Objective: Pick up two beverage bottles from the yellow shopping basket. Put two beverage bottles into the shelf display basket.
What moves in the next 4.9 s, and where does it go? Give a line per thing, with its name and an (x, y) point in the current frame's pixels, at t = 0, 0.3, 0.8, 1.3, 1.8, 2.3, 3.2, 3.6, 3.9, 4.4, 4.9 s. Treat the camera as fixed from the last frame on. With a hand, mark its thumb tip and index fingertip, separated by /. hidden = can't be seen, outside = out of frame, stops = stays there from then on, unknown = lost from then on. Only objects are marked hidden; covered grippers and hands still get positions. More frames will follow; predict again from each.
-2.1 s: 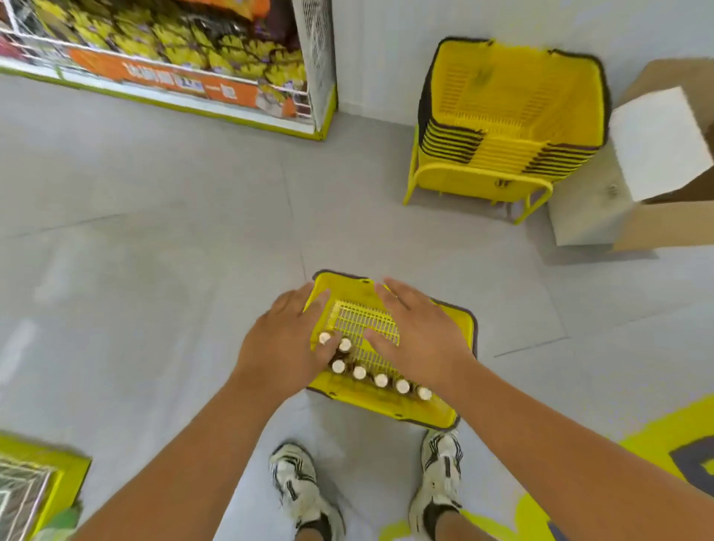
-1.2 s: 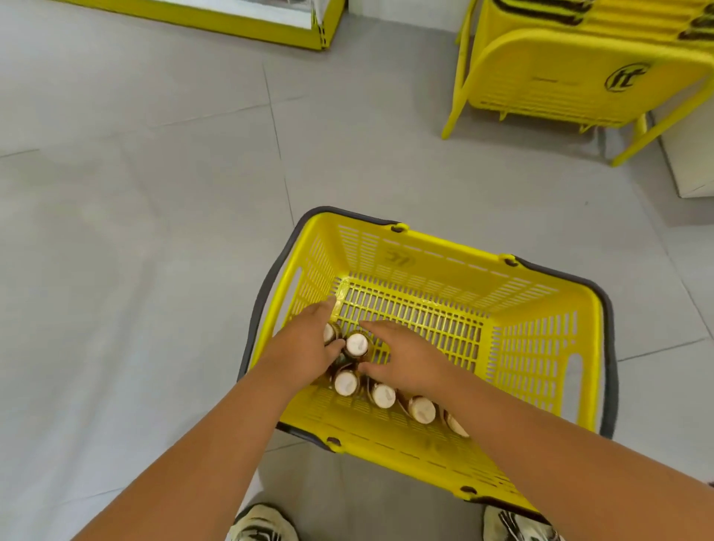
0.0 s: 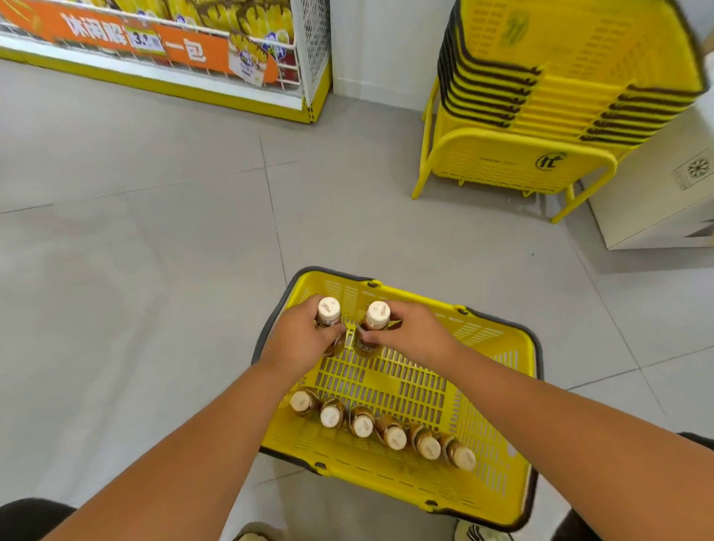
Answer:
brown Nescafe coffee bottle: (331, 327) (334, 160) hidden hidden hidden hidden hidden hidden hidden hidden hidden
brown Nescafe coffee bottle: (373, 328) (605, 79) hidden hidden hidden hidden hidden hidden hidden hidden hidden
left hand: (345, 322)/(333, 311) (353, 233)/(325, 198) unknown
right hand: (365, 335)/(368, 317) (440, 250)/(454, 210) unknown

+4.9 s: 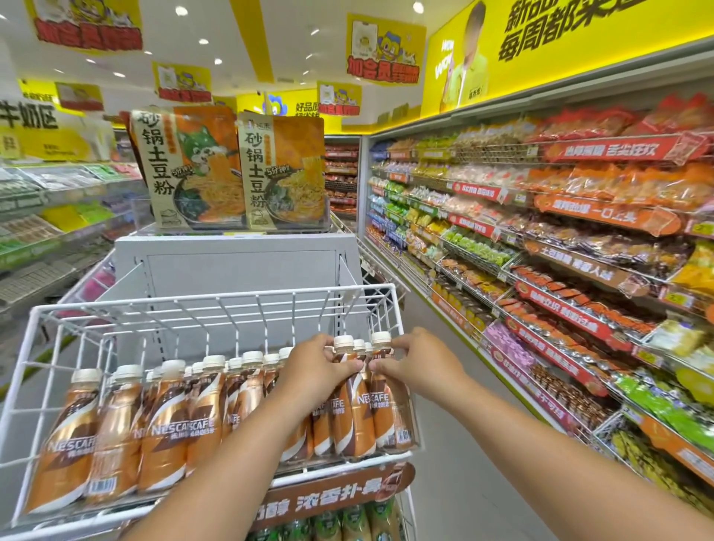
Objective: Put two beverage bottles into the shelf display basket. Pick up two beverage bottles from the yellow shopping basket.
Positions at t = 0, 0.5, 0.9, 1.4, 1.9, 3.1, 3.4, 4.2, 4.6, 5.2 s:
left hand: (362, 357)/(333, 334) (356, 351)/(335, 317) (370, 391)/(351, 337) (378, 458)/(358, 387) outside unknown
right hand: (366, 363)/(386, 348) (392, 353)/(393, 332) (399, 381)/(401, 333) (433, 445)/(446, 380) outside unknown

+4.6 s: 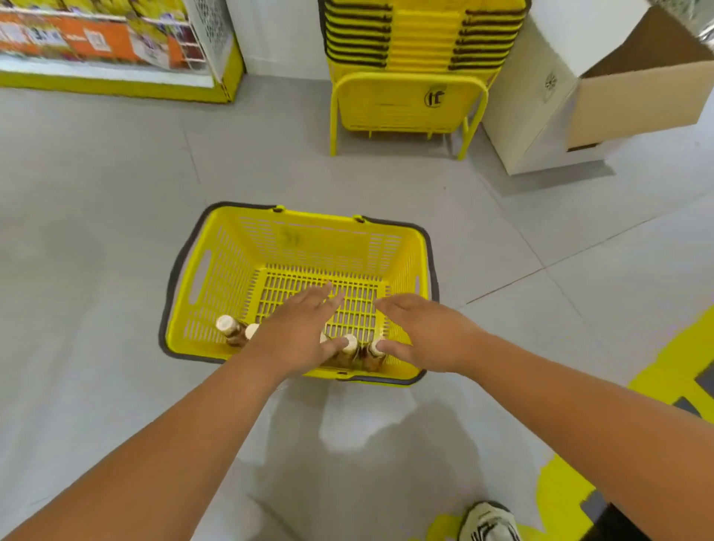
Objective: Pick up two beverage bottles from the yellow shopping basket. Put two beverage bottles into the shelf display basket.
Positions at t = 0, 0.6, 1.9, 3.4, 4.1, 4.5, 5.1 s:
brown Nescafe coffee bottle: (347, 350) (349, 352) (336, 295) hidden hidden hidden hidden
brown Nescafe coffee bottle: (375, 354) (374, 355) (368, 291) hidden hidden hidden hidden
left hand: (348, 337)/(343, 287) (350, 363)/(353, 334) (344, 285)/(339, 269) unknown
right hand: (376, 340)/(374, 294) (378, 368)/(374, 339) (364, 284)/(364, 264) unknown

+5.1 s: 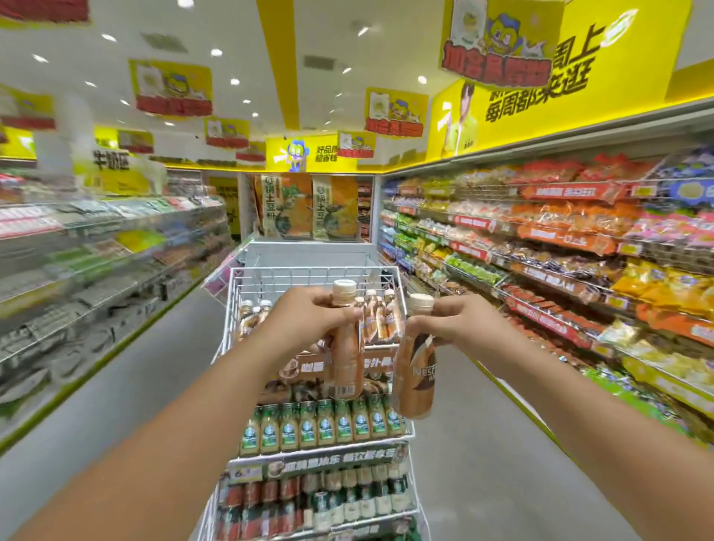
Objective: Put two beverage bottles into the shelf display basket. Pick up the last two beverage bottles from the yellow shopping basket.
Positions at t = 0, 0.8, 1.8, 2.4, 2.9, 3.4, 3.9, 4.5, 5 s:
brown Nescafe coffee bottle: (345, 342) (338, 298) (334, 315) (331, 312) (329, 314) (329, 314) hidden hidden hidden
brown Nescafe coffee bottle: (415, 358) (369, 307) (357, 325) (355, 320) (351, 317) (351, 317) hidden hidden hidden
left hand: (360, 311)/(352, 309) (344, 285)/(338, 284) (341, 299)/(328, 302) (336, 295)/(328, 288) (345, 312)/(346, 287) (416, 344)/(423, 316) outside/(705, 535) outside outside
right hand: (405, 321)/(408, 325) (363, 286)/(364, 288) (346, 301)/(356, 293) (353, 295)/(356, 290) (356, 316)/(369, 296) (435, 351)/(459, 325) outside outside outside

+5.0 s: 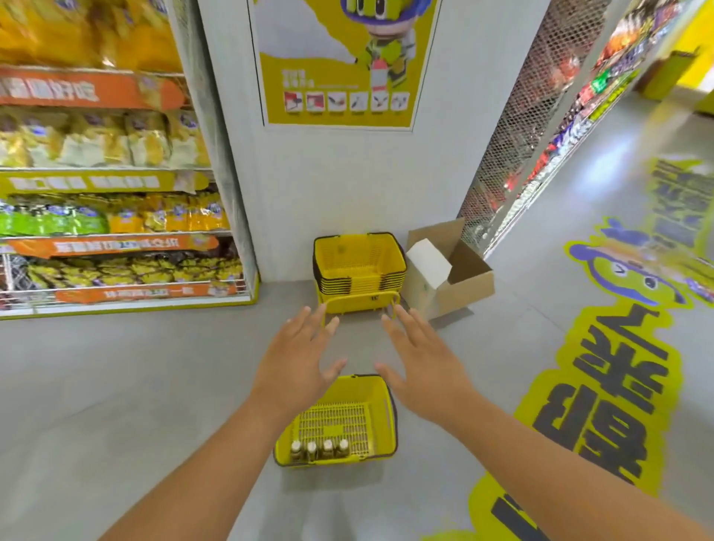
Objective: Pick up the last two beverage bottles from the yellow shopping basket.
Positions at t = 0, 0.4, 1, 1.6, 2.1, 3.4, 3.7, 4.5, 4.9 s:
brown Nescafe coffee bottle: (328, 450) (328, 450) (328, 450) (328, 450) (328, 449) (338, 402) (349, 362) (300, 246) (317, 336)
brown Nescafe coffee bottle: (343, 448) (343, 448) (343, 448) (343, 448) (342, 448) (354, 402) (370, 362) (391, 257) (460, 271)
left hand: (343, 362)/(331, 327) (343, 375)/(330, 352) (337, 421)/(327, 402) (332, 451)/(329, 429) (328, 454)/(328, 447) (342, 399)/(339, 390) (351, 358)/(348, 348) (310, 224)/(303, 201) (310, 263)/(292, 231)
right hand: (377, 361)/(385, 317) (364, 372)/(366, 347) (350, 417)/(349, 395) (343, 444)/(341, 424) (346, 458)/(344, 442) (352, 403)/(352, 392) (368, 364)/(367, 349) (386, 248)/(383, 230) (446, 236)/(437, 206)

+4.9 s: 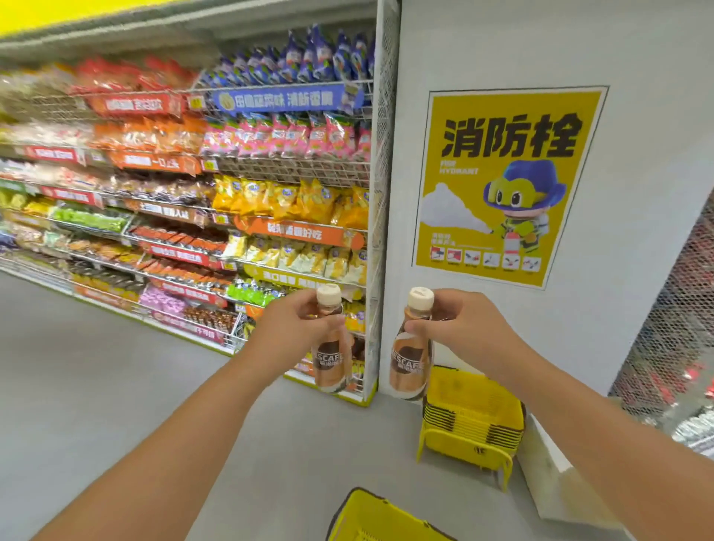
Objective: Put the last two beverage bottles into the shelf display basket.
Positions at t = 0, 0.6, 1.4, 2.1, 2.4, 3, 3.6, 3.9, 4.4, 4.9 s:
brown Nescafe coffee bottle: (330, 340) outside hidden hidden hidden hidden hidden hidden hidden hidden
brown Nescafe coffee bottle: (412, 345) outside hidden hidden hidden outside outside outside outside hidden
left hand: (343, 317)/(340, 303) outside unknown
right hand: (408, 325)/(407, 310) (54, 436)/(49, 402) unknown

